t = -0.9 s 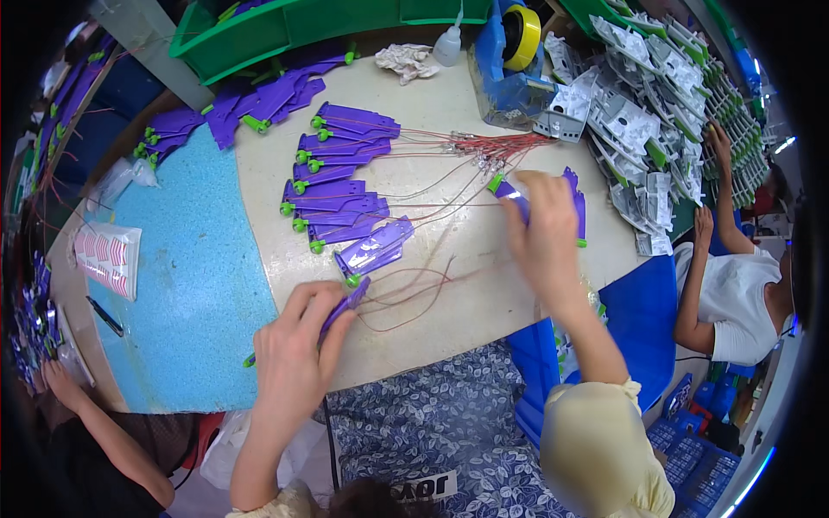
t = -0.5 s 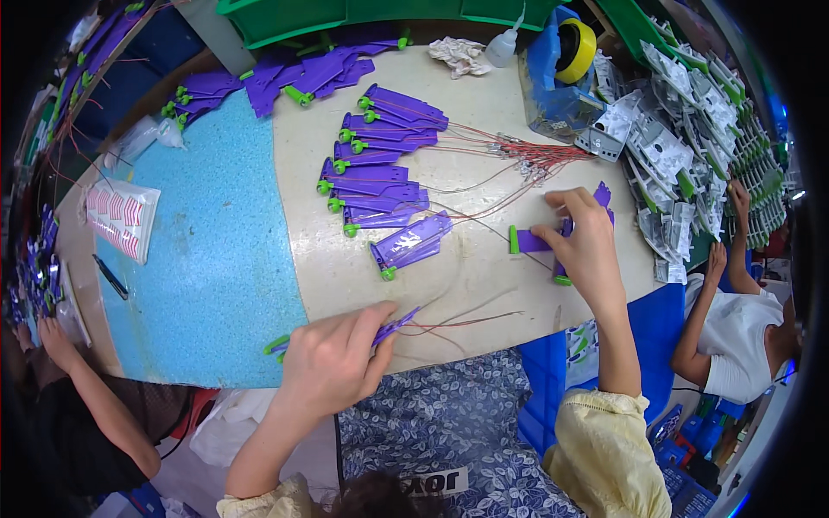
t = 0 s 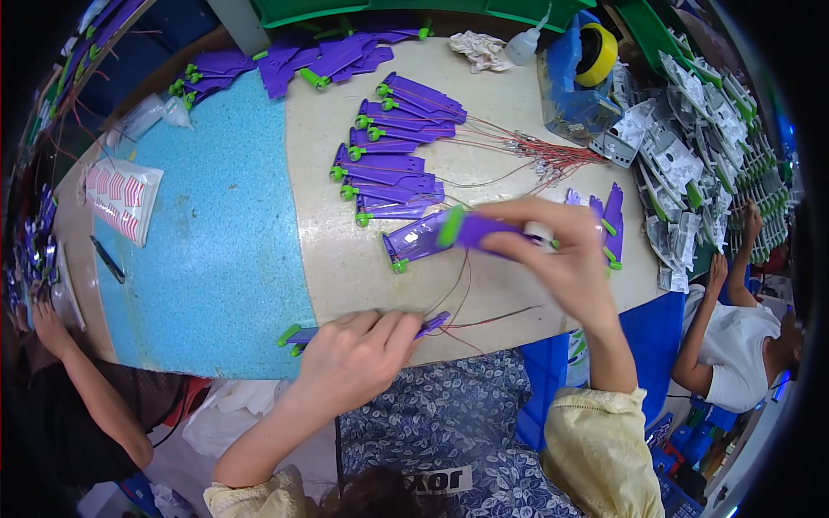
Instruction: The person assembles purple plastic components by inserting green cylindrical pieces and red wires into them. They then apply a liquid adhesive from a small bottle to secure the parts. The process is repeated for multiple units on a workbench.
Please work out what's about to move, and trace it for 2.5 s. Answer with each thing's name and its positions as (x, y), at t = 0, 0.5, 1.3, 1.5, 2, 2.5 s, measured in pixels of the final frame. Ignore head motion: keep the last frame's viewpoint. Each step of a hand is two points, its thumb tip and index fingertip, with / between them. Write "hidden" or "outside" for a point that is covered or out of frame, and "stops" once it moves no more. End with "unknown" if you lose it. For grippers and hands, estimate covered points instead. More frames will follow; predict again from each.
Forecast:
bunch of purple plastic parts with green ends and red wires: (363, 333) (322, 335) (361, 326) (407, 308) (319, 186) (345, 309)
purple plastic housing with green cylinder and red wire: (417, 240) (390, 297) (432, 300) (424, 292) hidden hidden
narrow purple cover with green tip: (482, 232) (439, 256) (450, 286) hidden hidden hidden
pile of purple housings with green cylinders and red wires: (395, 146) (395, 146) (395, 146) (395, 146) (391, 147) (431, 233)
left hand: (406, 339)/(407, 321) (389, 314)/(380, 297) (453, 306)/(445, 281) (444, 297)/(437, 293) (351, 184)/(336, 169) (359, 314)/(356, 299)
right hand: (494, 236)/(488, 216) (427, 269)/(433, 243) (466, 296)/(473, 269) (505, 294)/(508, 266) (391, 117)/(403, 72) (581, 242)/(570, 224)

